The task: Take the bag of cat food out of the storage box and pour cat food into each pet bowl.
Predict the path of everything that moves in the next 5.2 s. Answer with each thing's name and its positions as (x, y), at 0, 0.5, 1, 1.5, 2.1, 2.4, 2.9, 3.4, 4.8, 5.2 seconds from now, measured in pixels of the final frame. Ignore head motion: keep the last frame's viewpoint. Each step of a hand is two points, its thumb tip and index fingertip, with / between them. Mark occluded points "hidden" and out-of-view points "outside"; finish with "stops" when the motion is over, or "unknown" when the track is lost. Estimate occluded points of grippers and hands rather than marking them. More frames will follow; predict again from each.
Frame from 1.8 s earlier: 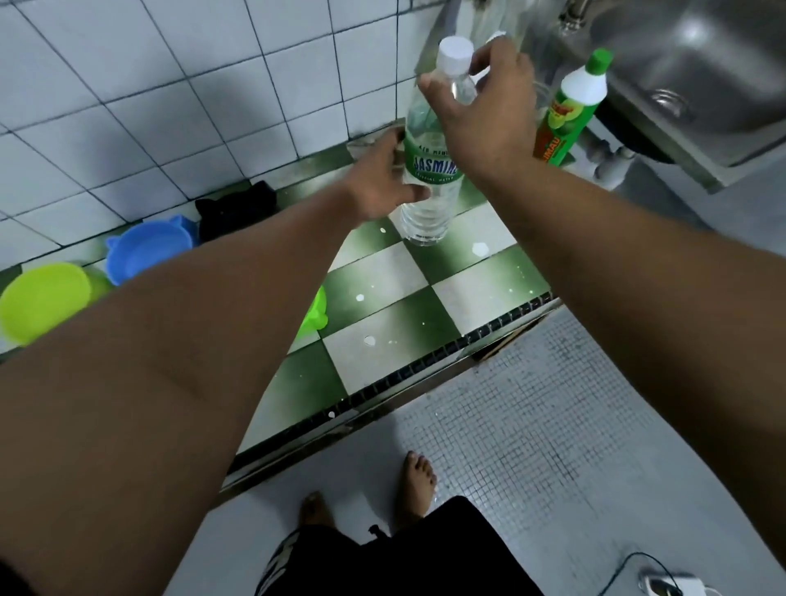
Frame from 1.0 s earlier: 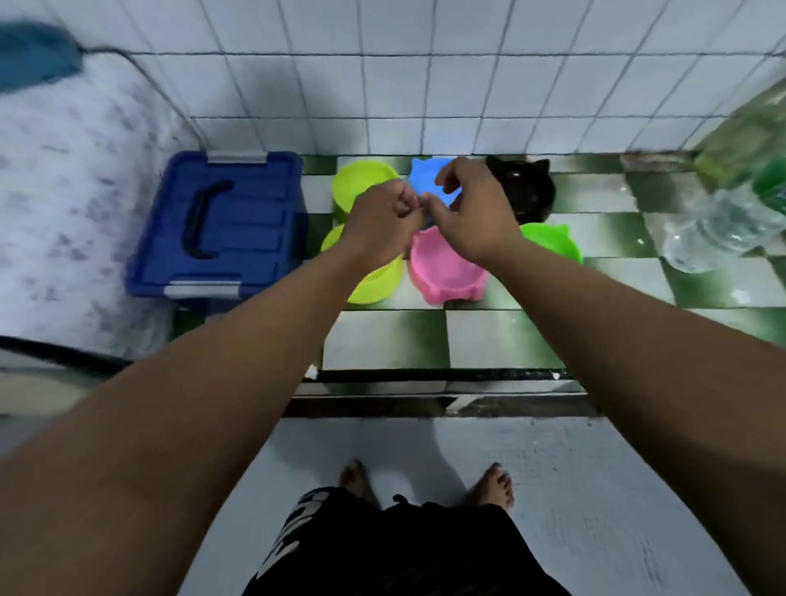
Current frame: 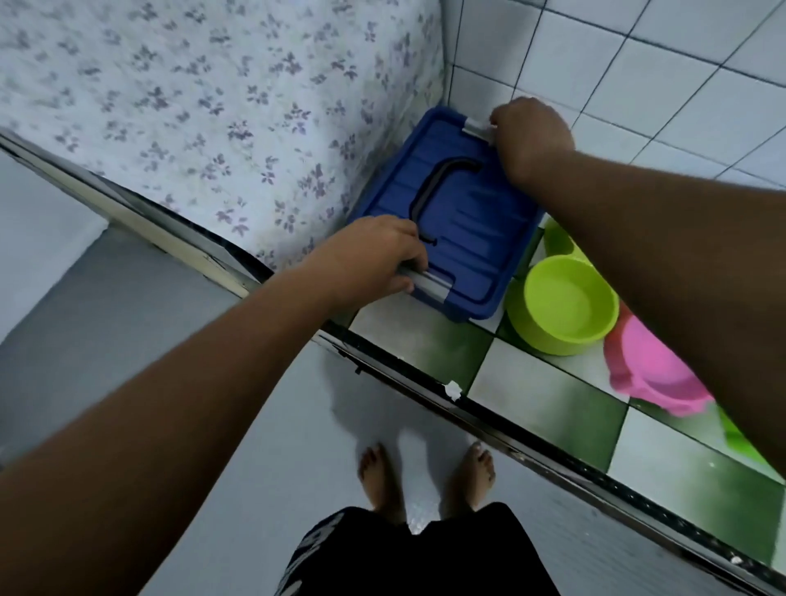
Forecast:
blue storage box lid with black handle: (450, 209) (449, 211) (452, 212) (456, 198) (344, 72) (237, 60) (238, 82) (229, 79) stops
left hand: (411, 284)/(422, 264) (409, 291)/(412, 274) (416, 251)/(403, 213) (407, 217)/(386, 174) (317, 77)/(286, 51) (214, 61)/(180, 42) (211, 81)/(180, 56) (437, 166)/(443, 134) (431, 182)/(435, 179) (411, 184)/(419, 185)
right hand: (524, 145)/(509, 132) (521, 139)/(512, 127) (535, 138)/(546, 150) (551, 148)/(561, 152) (407, 34)/(457, 35) (289, 29)/(336, 7) (298, 43)/(354, 33) (484, 145)/(503, 142) (493, 217)/(505, 198) (496, 202)/(499, 204)

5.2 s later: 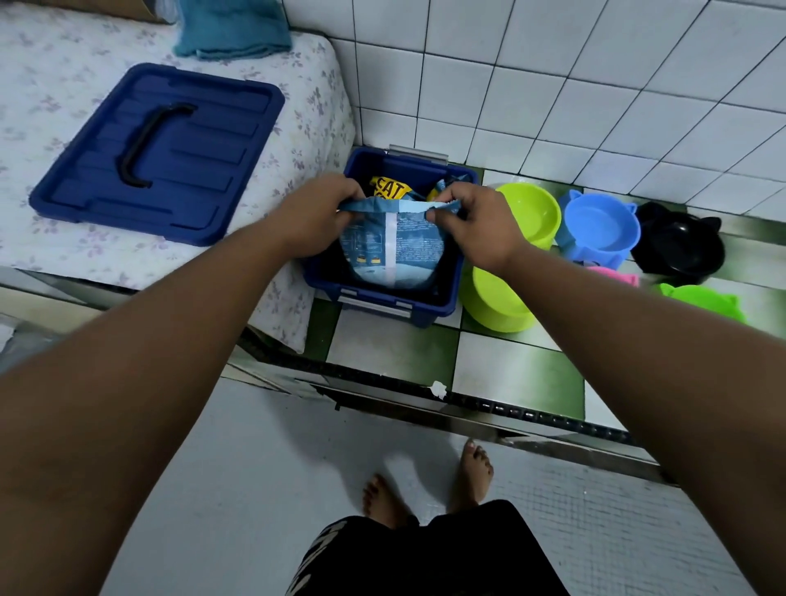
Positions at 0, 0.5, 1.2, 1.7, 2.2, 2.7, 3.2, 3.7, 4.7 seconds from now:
blue cat food bag with white stripe: (392, 242) (399, 191) (518, 154) (629, 159) outside (776, 201) (749, 188) (724, 190) (717, 192)
left hand: (353, 213)/(361, 213) (349, 145)/(328, 143) (441, 159)/(447, 141) (543, 141)/(563, 133) (750, 244)/(730, 204) (765, 249)/(715, 235) (755, 229)/(735, 228) (777, 201)/(711, 222) (759, 200)/(722, 225)
right hand: (431, 214)/(435, 214) (454, 135)/(457, 143) (613, 56)/(602, 83) (760, 59)/(749, 78) outside outside outside (730, 124)/(731, 131) (707, 130)/(706, 127)

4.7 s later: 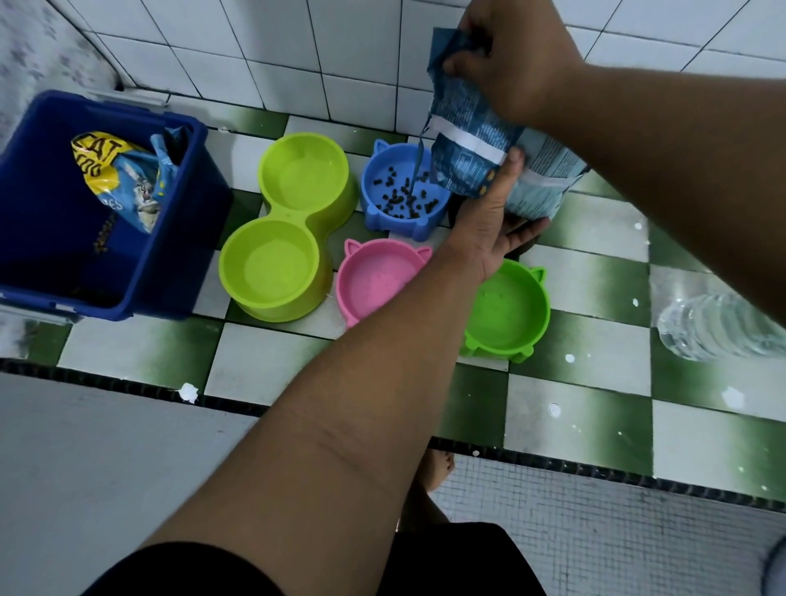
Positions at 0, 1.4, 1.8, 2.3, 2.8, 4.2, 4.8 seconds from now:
blue cat food bag with white stripe: (494, 141) (486, 142) (515, 130) (613, 145) (604, 172) (641, 183) (655, 185)
left hand: (530, 153)/(526, 182) (508, 155)/(514, 182) (527, 158)/(507, 168) (634, 170)/(611, 183) (636, 179)/(607, 211) (680, 196)/(631, 213) (692, 203)/(630, 220)
right hand: (446, 54)/(459, 50) (442, 53)/(455, 50) (508, 33)/(520, 47) (617, 35)/(627, 25) (573, 93)/(591, 97) (655, 89)/(663, 79) (696, 88)/(696, 82)

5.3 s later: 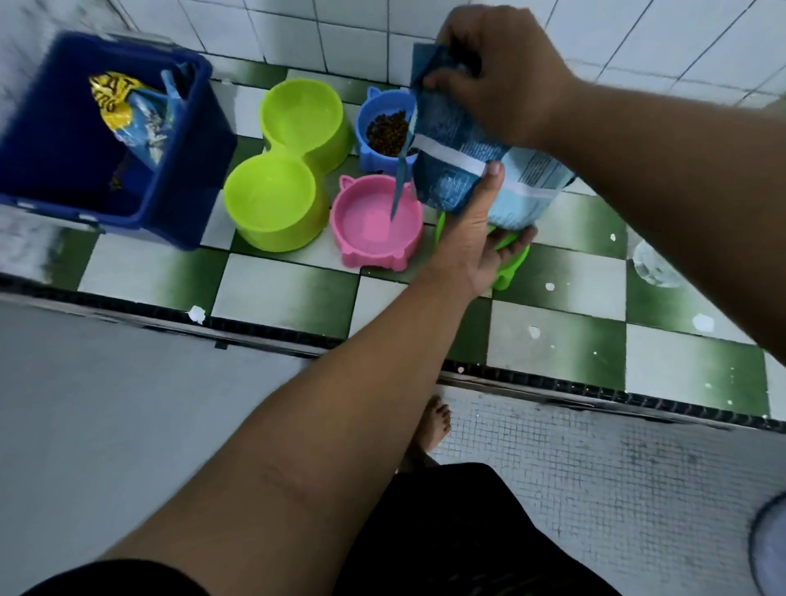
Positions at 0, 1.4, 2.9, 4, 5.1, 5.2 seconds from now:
blue cat food bag with white stripe: (476, 157) (404, 187) (558, 221) (584, 232) (649, 259) (648, 264)
left hand: (506, 175)/(503, 190) (464, 183)/(476, 208) (576, 214)/(571, 233) (606, 226)/(606, 247) (546, 209)/(545, 208) (544, 203)/(553, 202)
right hand: (431, 75)/(447, 69) (364, 105)/(379, 91) (522, 130)/(530, 127) (532, 144)/(542, 136) (709, 148)/(707, 161) (715, 159)/(714, 172)

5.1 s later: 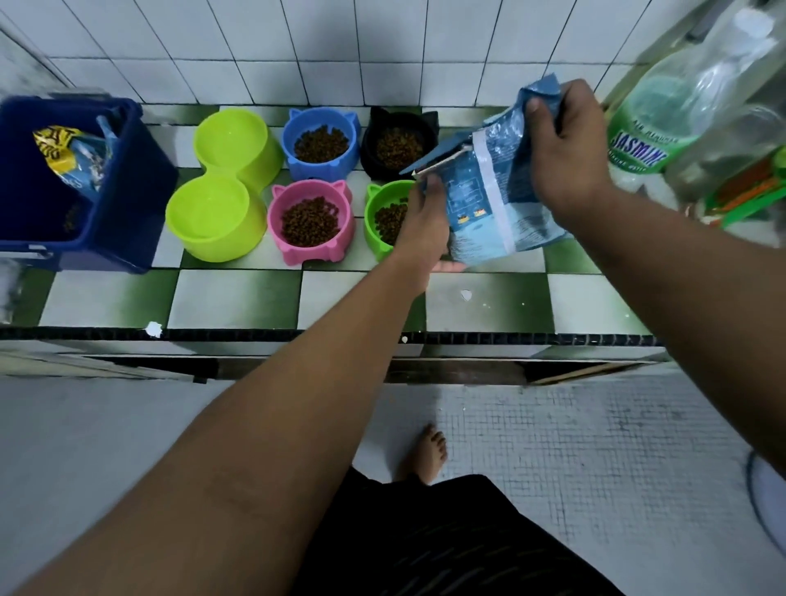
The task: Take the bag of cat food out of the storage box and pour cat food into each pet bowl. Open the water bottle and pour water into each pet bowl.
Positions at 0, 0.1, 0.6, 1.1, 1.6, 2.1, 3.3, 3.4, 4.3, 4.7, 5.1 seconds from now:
blue cat food bag with white stripe: (494, 187) (490, 189) (405, 161) (4, 78) outside (51, 184) (72, 177) stops
left hand: (432, 174)/(439, 178) (427, 168)/(438, 168) (338, 127)/(342, 130) outside outside outside/(7, 146) (464, 167)/(454, 124) (527, 179)/(514, 126) (685, 141)/(671, 80) (682, 142)/(669, 77) (685, 149)/(667, 85)
right hand: (534, 99)/(539, 110) (540, 106)/(545, 117) (471, 70)/(474, 82) outside outside (40, 139)/(44, 106) (492, 126)/(505, 91) (563, 110)/(576, 82) (730, 15)/(740, 20) (734, 5)/(763, 15) (757, 15)/(723, 11)

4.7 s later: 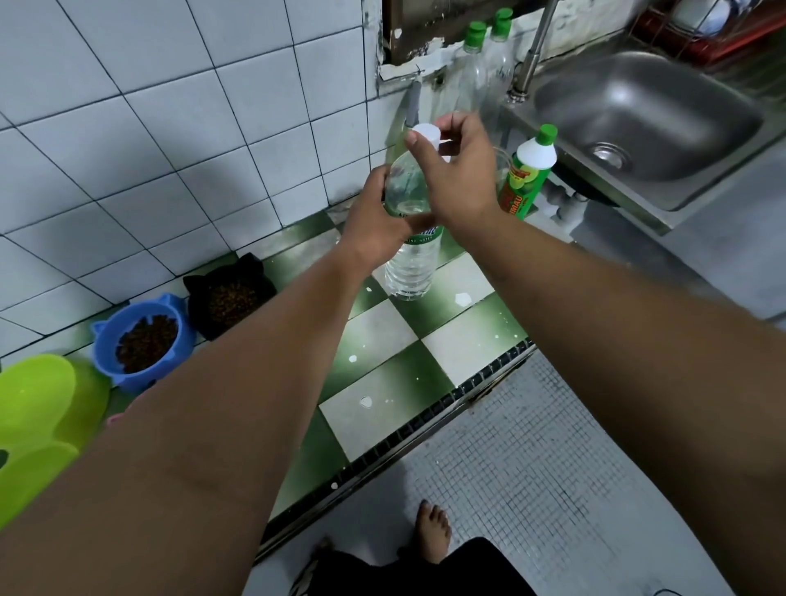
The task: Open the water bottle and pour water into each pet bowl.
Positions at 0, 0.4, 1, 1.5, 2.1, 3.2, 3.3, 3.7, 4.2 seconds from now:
clear water bottle with green label: (414, 219) (416, 220) (421, 220) (419, 218) (421, 214) (127, 310) (124, 320) (113, 331) (112, 334)
white bottle cap: (425, 135) (424, 141) (474, 146) (461, 307) hidden hidden hidden hidden hidden
left hand: (442, 221)/(406, 176) (446, 228)/(409, 182) (448, 229)/(409, 181) (446, 231)/(400, 185) (456, 227)/(400, 191) (83, 292)/(96, 317) (63, 300)/(84, 328) (65, 320)/(82, 349) (57, 323)/(100, 345)
right hand: (410, 134)/(433, 132) (429, 137)/(407, 137) (470, 147)/(468, 135) (462, 319)/(455, 306) (420, 302)/(446, 257) (210, 341)/(208, 271) (214, 340)/(200, 274) (216, 331)/(175, 276) (209, 329)/(163, 277)

